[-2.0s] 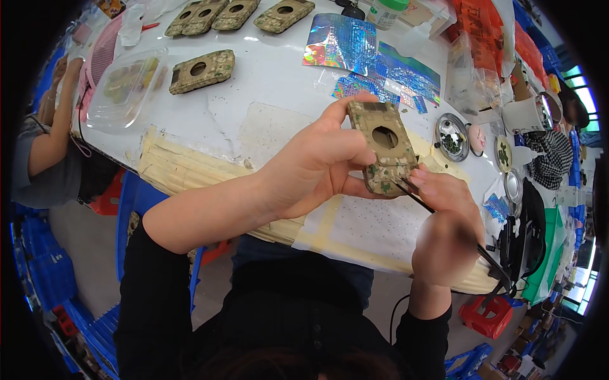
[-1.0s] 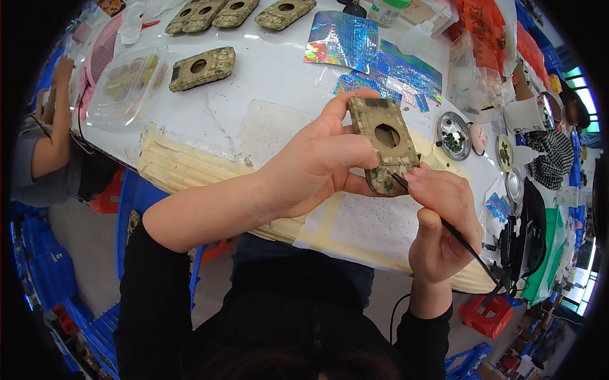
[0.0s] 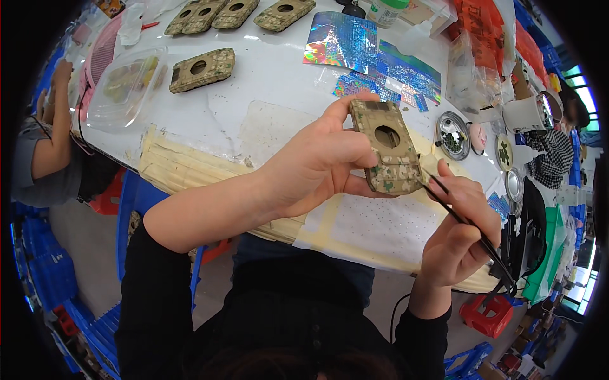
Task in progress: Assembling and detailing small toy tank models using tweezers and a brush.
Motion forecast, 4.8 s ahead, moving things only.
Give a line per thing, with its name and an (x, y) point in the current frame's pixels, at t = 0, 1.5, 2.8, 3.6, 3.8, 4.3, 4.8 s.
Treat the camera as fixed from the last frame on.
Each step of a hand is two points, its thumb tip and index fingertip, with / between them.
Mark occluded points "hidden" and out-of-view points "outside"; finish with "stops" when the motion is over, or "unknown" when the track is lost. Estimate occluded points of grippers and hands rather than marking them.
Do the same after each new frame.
camouflage toy tank hull: (385, 148) (401, 167) (402, 167) (399, 164) (391, 155) (395, 166) hidden
black tweezers: (470, 229) (478, 208) (476, 206) (500, 226) (481, 216) (491, 227) (471, 208)
thin needle applicator with yellow grip: hidden (435, 178) (434, 177) (474, 187) (460, 180) (456, 189) (431, 176)
left hand: (372, 153)/(382, 102) (390, 155)/(399, 124) (392, 157)/(399, 124) (388, 152)/(395, 123) (376, 140)/(383, 116) (382, 149)/(389, 131) unknown
right hand: (466, 230)/(449, 195) (454, 176)/(451, 170) (452, 175)/(451, 168) (495, 193)/(491, 188) (472, 184)/(479, 185) (474, 193)/(479, 186) (451, 176)/(448, 171)

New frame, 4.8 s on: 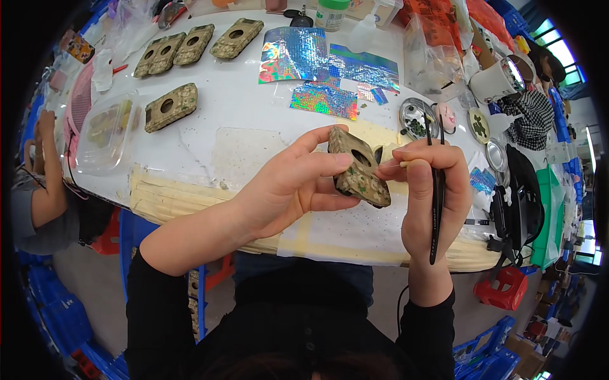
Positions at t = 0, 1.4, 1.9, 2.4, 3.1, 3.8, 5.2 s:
camouflage toy tank hull: hidden (352, 160) (359, 169) (360, 171) (353, 159) (348, 154) (347, 156)
black tweezers: (437, 188) (450, 190) (450, 203) (435, 192) (447, 191) (439, 227) (439, 224)
thin needle applicator with yellow grip: (395, 165) (429, 161) (410, 175) (393, 171) (424, 160) (416, 166) (416, 166)
right hand: (409, 161)/(405, 157) (435, 160)/(443, 159) (421, 174)/(423, 167) (406, 167)/(404, 161) (431, 161)/(440, 160) (416, 228)/(414, 217) (418, 220)/(418, 220)

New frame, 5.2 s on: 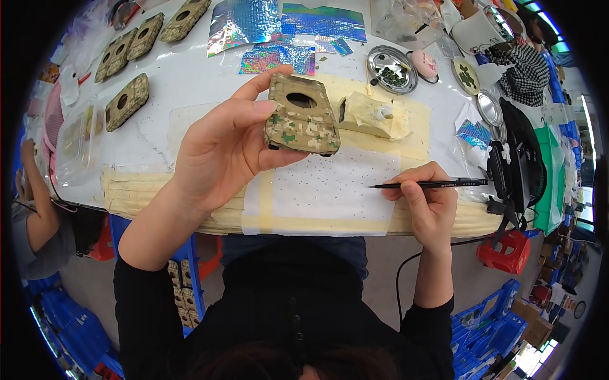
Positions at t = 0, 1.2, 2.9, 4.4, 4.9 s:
camouflage toy tank hull: (302, 114) (310, 123) (312, 118) hidden (313, 119)
black tweezers: (428, 184) (358, 269) (412, 135) stops
left hand: (256, 102)/(290, 70) (284, 129)/(297, 70) (279, 108)/(302, 76) unknown
right hand: (402, 182)/(403, 182) (328, 255)/(350, 250) (361, 136)/(368, 122) (363, 138)/(368, 122) unknown

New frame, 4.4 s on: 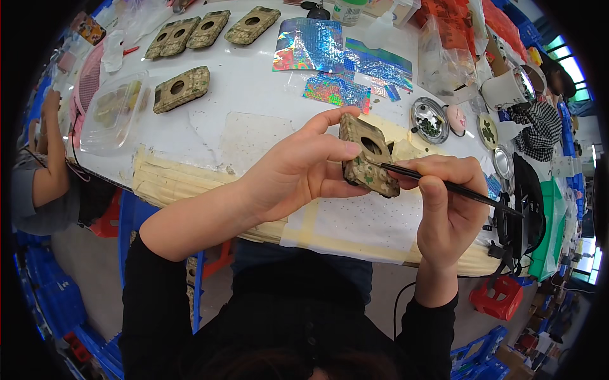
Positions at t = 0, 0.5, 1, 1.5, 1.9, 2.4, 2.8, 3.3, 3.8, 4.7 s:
black tweezers: (447, 186) (447, 187) (448, 188) (448, 189) (477, 208) (464, 200) (459, 190) (451, 187) (462, 189) (445, 237)
thin needle applicator with yellow grip: (426, 165) (426, 165) (426, 165) (426, 165) (426, 165) (438, 162) (419, 169) (409, 167) (426, 167) (424, 160)

